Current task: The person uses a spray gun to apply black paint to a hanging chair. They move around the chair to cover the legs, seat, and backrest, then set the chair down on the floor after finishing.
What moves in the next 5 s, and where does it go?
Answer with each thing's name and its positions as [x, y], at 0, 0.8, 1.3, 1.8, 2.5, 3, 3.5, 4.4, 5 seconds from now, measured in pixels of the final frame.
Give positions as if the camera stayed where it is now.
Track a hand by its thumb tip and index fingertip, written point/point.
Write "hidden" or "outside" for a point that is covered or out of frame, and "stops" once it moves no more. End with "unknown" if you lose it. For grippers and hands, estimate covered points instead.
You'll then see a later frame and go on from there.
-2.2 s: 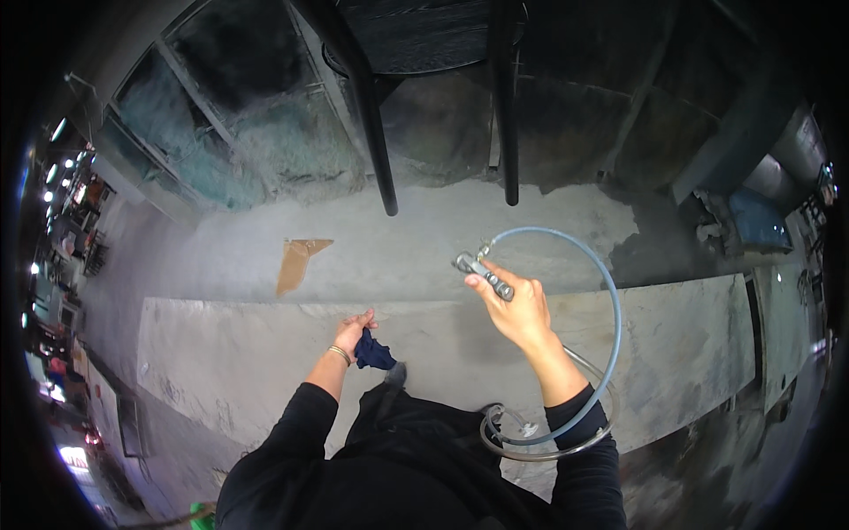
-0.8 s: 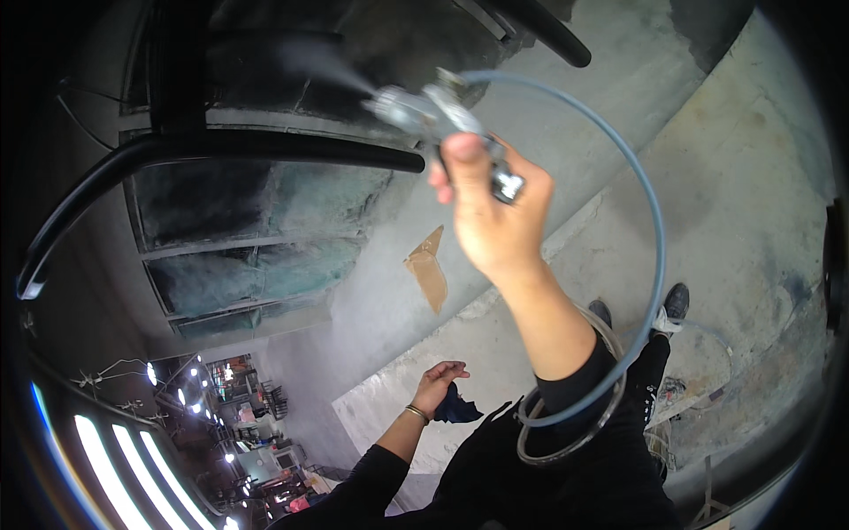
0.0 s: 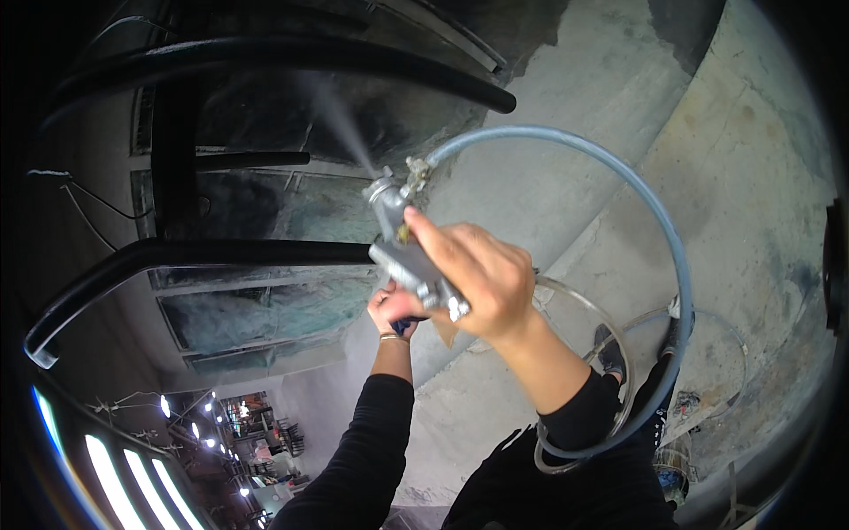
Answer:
black wooden chair: [179, 152] [163, 136] [119, 147] [72, 203] [86, 230] [102, 219] [109, 226] [107, 240] [107, 273]
metal spray gun with hoses: [409, 252] [580, 341] outside hidden hidden hidden hidden hidden hidden
dark blue rag: [406, 322] [440, 305] [433, 293] [461, 302] [461, 299] [468, 278] [472, 271] [471, 278] [470, 290]
left hand: [387, 291]/[395, 270] [423, 277]/[431, 265] [428, 274]/[441, 259] [423, 279]/[432, 283] [419, 291]/[426, 298] [426, 272]/[433, 276] [428, 265]/[438, 268] [431, 267]/[438, 273] [428, 273]/[437, 260]
right hand: [387, 306]/[417, 213] [687, 406]/[553, 303] unknown

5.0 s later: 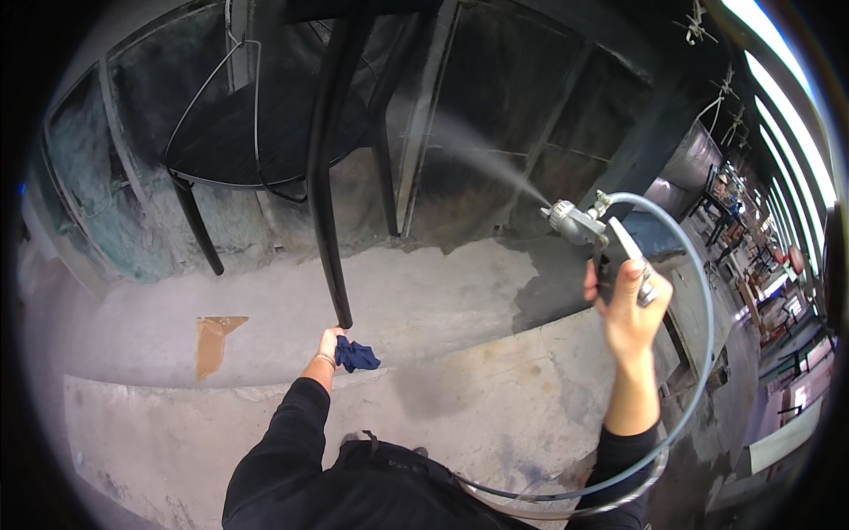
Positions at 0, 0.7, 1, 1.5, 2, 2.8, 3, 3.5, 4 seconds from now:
black wooden chair: [285, 132] [238, 141] [230, 150] [239, 161] [178, 206] [201, 200] [218, 193] [242, 182] [249, 179]
metal spray gun with hoses: [604, 241] [599, 236] [440, 275] [392, 304] [318, 312] [282, 344] [295, 380] [347, 385] [390, 398]
dark blue rag: [356, 355] [346, 361] [290, 414] [236, 400] [215, 388] [207, 391] [205, 387] [200, 373] [208, 373]
left hand: [342, 331]/[347, 329] [323, 342]/[322, 332] [270, 397]/[265, 380] [218, 382]/[215, 367] [204, 366]/[215, 345] [197, 370]/[204, 351] [195, 368]/[202, 350] [187, 353]/[198, 347] [195, 353]/[203, 349]
right hand: [618, 257]/[585, 250] [648, 278]/[592, 240] [439, 280]/[440, 273] [373, 324]/[394, 294] [298, 323]/[323, 305] [274, 353]/[283, 340] [305, 410]/[303, 373] [336, 403]/[349, 377] [381, 411]/[373, 392]

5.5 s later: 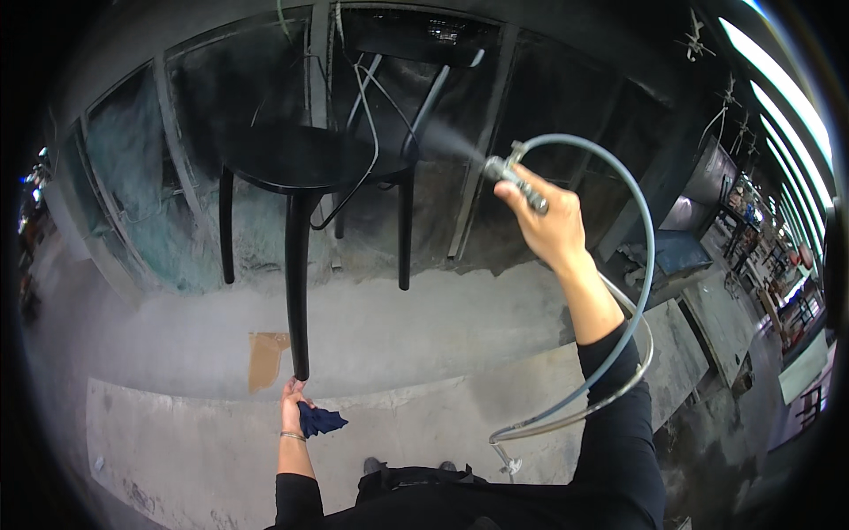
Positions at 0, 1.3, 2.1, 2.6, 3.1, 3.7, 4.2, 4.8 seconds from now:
black wooden chair: [318, 159] [288, 164] [329, 176] [314, 179] [337, 164] [314, 153] [310, 150] [298, 149]
metal spray gun with hoses: [515, 183] [498, 266] [436, 298] [409, 182] [422, 71] [314, 32] outside [429, 51]
left hand: [301, 399]/[296, 375] [294, 410]/[290, 395] [286, 399]/[283, 383] [290, 402]/[276, 378] [293, 405]/[279, 381] [298, 407]/[286, 384] [305, 406]/[293, 382] [314, 407]/[311, 383]
right hand: [495, 190]/[515, 166] [487, 296]/[494, 262] [419, 311]/[435, 283] [393, 204]/[394, 174] [391, 77]/[421, 78] [294, 29]/[324, 46] outside/[410, 13] [435, 22]/[444, 69]

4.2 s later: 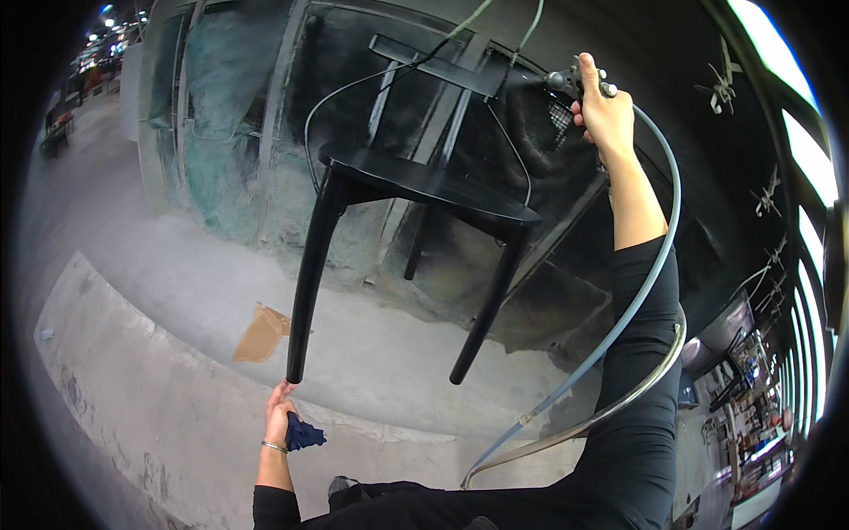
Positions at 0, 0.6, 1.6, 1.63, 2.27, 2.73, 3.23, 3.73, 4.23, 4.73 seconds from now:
black wooden chair: [427, 185] [416, 178] [310, 159] stops
metal spray gun with hoses: [578, 83] [598, 168] [547, 250] [549, 224] [374, 82] [413, 92] [455, 91] [417, 85] [509, 159] [481, 250]
dark blue rag: [304, 433] [300, 437] [311, 439] [311, 439] [270, 528] [266, 486] [263, 490] [260, 494] [264, 482] [269, 523]
left hand: [290, 407]/[287, 379] [300, 413]/[306, 389] [317, 414]/[324, 394] [316, 414]/[322, 396] [257, 512]/[260, 514] [255, 459]/[256, 462] [259, 489]/[261, 492] [246, 469]/[248, 472] [255, 455]/[257, 457] [255, 504]/[253, 508]
right hand: [578, 58]/[578, 106] [620, 148]/[599, 189] [646, 300]/[551, 256] [634, 252]/[547, 231] [363, 57]/[383, 103] [414, 57]/[429, 116] [462, 35]/[448, 98] [418, 50]/[436, 99] [544, 129]/[522, 188] [499, 251]/[485, 269]

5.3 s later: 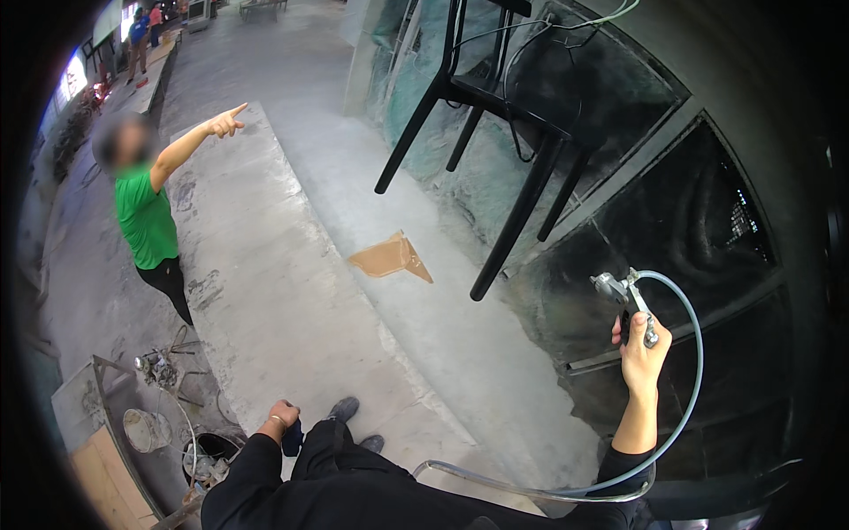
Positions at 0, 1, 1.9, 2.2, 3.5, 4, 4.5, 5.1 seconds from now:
black wooden chair: [511, 106] [478, 81] [457, 72] [449, 65] [450, 58] [454, 63] [469, 58] [471, 56]
metal spray gun with hoses: [630, 302] [482, 356] [444, 122] [427, 99] [487, 207] [516, 254] [520, 249] [472, 145]
dark blue rag: [292, 437] [376, 249] [374, 240] [369, 246] [389, 273] [407, 277] [409, 275] [355, 223]
left hand: [297, 410]/[293, 410] [378, 225]/[384, 221] [384, 219]/[393, 215] [378, 222]/[387, 219] [404, 255]/[416, 249] [425, 259]/[432, 255] [422, 254]/[426, 247] [349, 200]/[359, 195]
right hand: [642, 308]/[622, 314] [484, 351]/[473, 379] [402, 148]/[460, 122] [382, 121]/[451, 101] [450, 216]/[511, 219] [494, 252]/[532, 266] [493, 249]/[535, 263] [446, 151]/[490, 154]

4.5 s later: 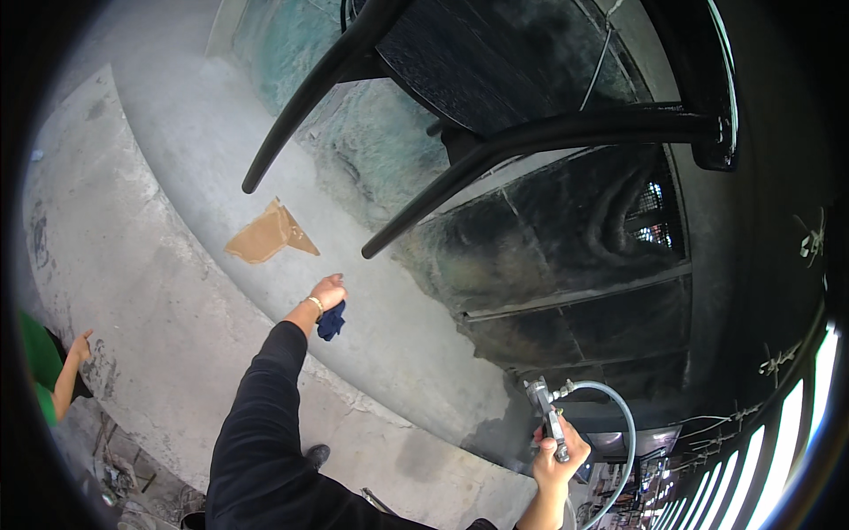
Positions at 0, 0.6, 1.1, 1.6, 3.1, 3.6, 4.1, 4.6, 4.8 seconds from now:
black wooden chair: [511, 79] [496, 62] [486, 58] [450, 71] outside stops
metal spray gun with hoses: [549, 415] [560, 374] [583, 371] [599, 390] [417, 475] [441, 479] [552, 395] [603, 129] [601, 96]
dark blue rag: [330, 319] [250, 273] [292, 296] [327, 306] [248, 425] [282, 446] [224, 466] [188, 479] [187, 470]
left hand: [341, 292]/[340, 274] [235, 245]/[244, 224] [287, 262]/[294, 249] [331, 275]/[331, 258] [255, 395]/[252, 393] [293, 459]/[275, 443] [223, 451]/[223, 442] [180, 459]/[179, 458] [179, 449]/[178, 445]
right hand: [539, 442]/[553, 411] [561, 446]/[566, 364] [590, 425]/[584, 359] [583, 466]/[601, 373] [421, 476]/[409, 484] [439, 483]/[432, 484] [554, 403]/[530, 405] [631, 126]/[567, 131] [624, 94]/[569, 104]

